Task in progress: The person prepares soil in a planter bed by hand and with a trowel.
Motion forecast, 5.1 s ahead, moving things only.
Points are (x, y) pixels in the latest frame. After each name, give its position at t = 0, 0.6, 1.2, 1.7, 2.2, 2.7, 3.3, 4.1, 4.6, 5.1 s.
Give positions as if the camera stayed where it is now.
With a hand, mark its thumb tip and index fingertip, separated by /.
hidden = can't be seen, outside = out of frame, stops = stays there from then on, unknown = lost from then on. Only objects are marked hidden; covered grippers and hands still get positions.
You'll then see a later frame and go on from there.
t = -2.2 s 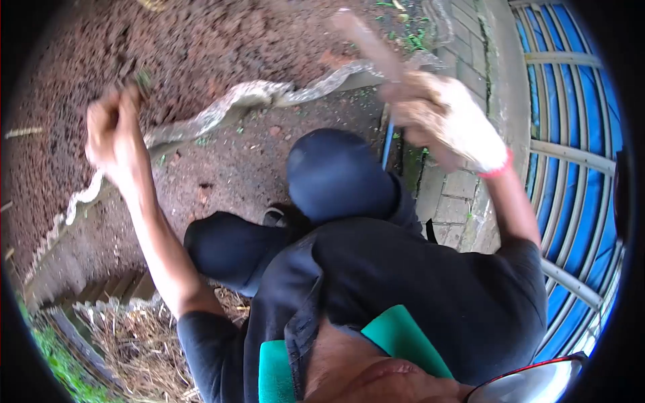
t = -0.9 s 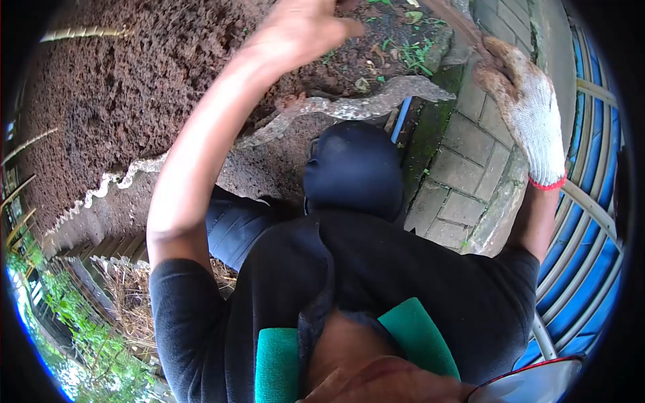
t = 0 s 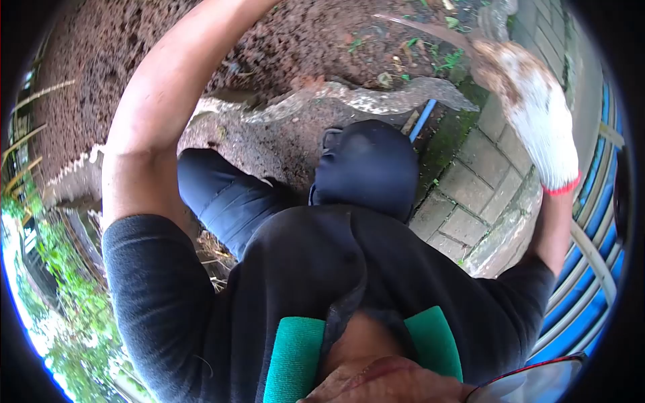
muddy narrow-bladed trowel: (464, 73) (333, 60) (363, 15) (263, 8) outside (416, 6) outside (371, 11) (393, 5) (398, 46)

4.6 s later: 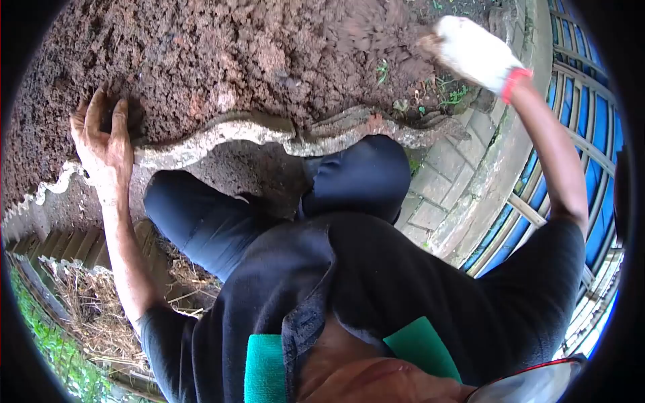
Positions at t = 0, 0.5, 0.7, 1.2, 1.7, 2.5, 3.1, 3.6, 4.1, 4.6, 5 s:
muddy narrow-bladed trowel: (427, 44) (415, 78) (413, 80) (420, 87) (407, 84) (386, 81) (397, 46) (439, 93) (444, 112) (460, 105) (482, 80)
left hand: (120, 101)/(102, 89) (118, 102)/(101, 92) (157, 74)/(143, 57) (381, 51)/(376, 45) unknown
right hand: (437, 47)/(439, 44) (412, 76)/(423, 68) (419, 77)/(424, 72) (433, 87)/(432, 82) unknown

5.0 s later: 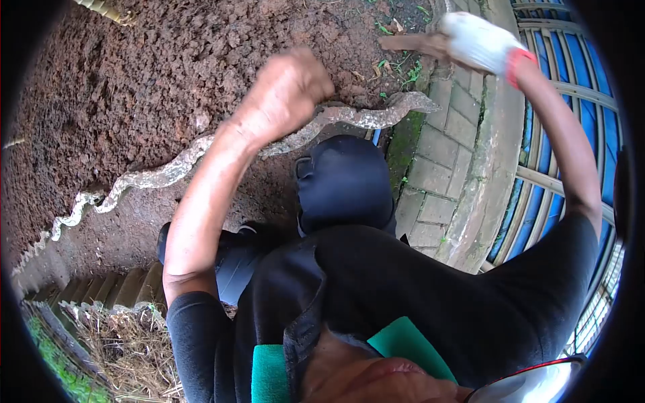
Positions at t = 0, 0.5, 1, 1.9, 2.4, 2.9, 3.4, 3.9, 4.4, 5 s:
muddy narrow-bladed trowel: (421, 43) (387, 54) (378, 20) (407, 35) (413, 24) (418, 14) (421, 10) (423, 5) (426, 0) (438, 9)
left hand: (324, 85)/(327, 87) (287, 105)/(281, 79) (293, 102)/(289, 65) (315, 37)/(313, 40) (347, 20)/(338, 20) (385, 28)/(362, 12) (365, 29)/(348, 18) (361, 14)/(353, 19) (318, 43)/(306, 46) (309, 34)/(302, 40)
right hand: (427, 48)/(441, 55) (395, 65)/(406, 63) (381, 20)/(387, 16) (413, 24)/(417, 24) (415, 2)/(418, 1) (421, 9)/(422, 9) outside outside outside outside

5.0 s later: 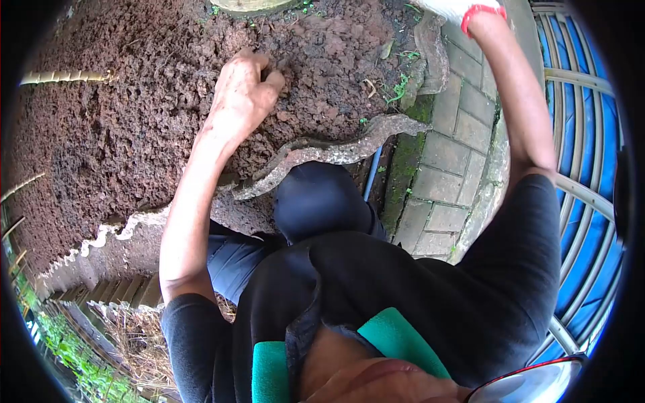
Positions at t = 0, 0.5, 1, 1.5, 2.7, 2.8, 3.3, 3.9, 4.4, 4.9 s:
muddy narrow-bladed trowel: (414, 12) (427, 18) (423, 6) outside hidden hidden outside stops
left hand: (267, 73)/(264, 77) (270, 110)/(263, 115) (280, 112)/(273, 112) (296, 93)/(288, 100) (299, 114)/(287, 109) (320, 108)/(316, 105) (183, 160)/(175, 158) (197, 81)/(198, 76) (113, 191)/(112, 190) (121, 181)/(119, 175)
right hand: outside (432, 17)/(445, 19) (447, 19)/(453, 18) outside (380, 18)/(380, 9) (356, 9)/(360, 6) (336, 44)/(324, 46) (225, 39)/(203, 45) (133, 32)/(135, 20) (336, 62)/(351, 44)

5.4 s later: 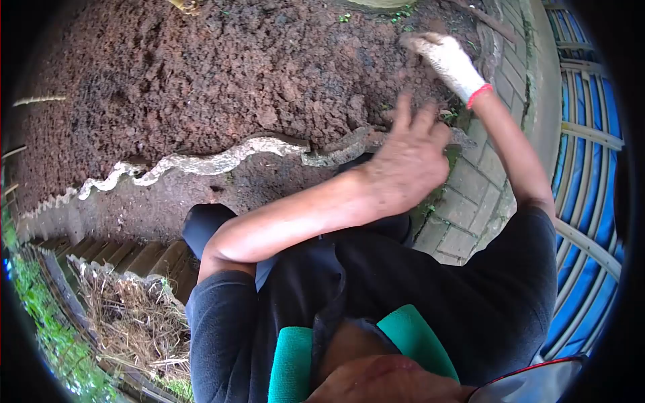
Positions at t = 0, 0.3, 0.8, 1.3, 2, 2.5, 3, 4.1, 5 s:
muddy narrow-bladed trowel: (488, 20) (488, 20) (488, 20) (488, 20) (488, 20) (488, 20) (488, 20) hidden (469, 93)
left hand: (426, 165)/(430, 155) (249, 138)/(215, 117) (323, 91)/(274, 54) (178, 46)/(146, 41) (153, 128)/(133, 123) (154, 126)/(137, 122) (158, 124)/(144, 117) (153, 128)/(144, 121) (148, 128)/(143, 120)
right hand: (410, 48)/(405, 38) (371, 100)/(383, 64) (328, 65)/(328, 50) outside outside outside (385, 59)/(379, 49) (385, 91)/(379, 62) (495, 107)/(486, 87)

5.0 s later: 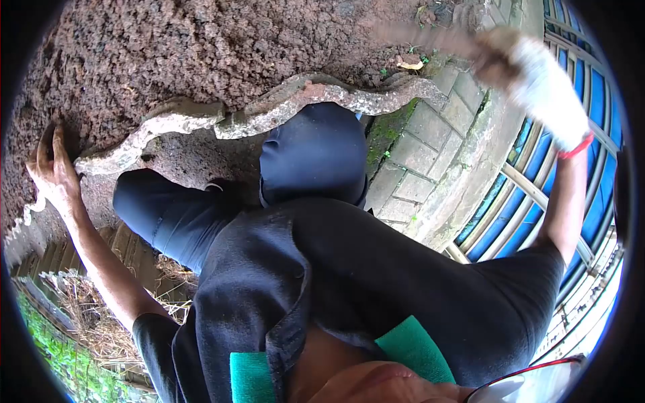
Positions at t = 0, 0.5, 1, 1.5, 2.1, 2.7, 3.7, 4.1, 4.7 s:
muddy narrow-bladed trowel: (453, 42) (455, 80) (447, 77) (475, 64) (429, 76) (406, 79) (414, 91) (408, 96) (408, 106)
left hand: (56, 130)/(51, 121) (55, 136)/(48, 130) (51, 141)/(47, 136) (51, 139)/(48, 134) (56, 137)/(49, 131) (56, 128)/(49, 122) stops
right hand: (487, 68)/(477, 40) (509, 115)/(487, 71) (475, 98)/(462, 67) (509, 94)/(497, 66) (470, 86)/(469, 58) (440, 91)/(432, 63) (443, 123)/(431, 110) (423, 143)/(442, 129) (429, 139)/(411, 132)

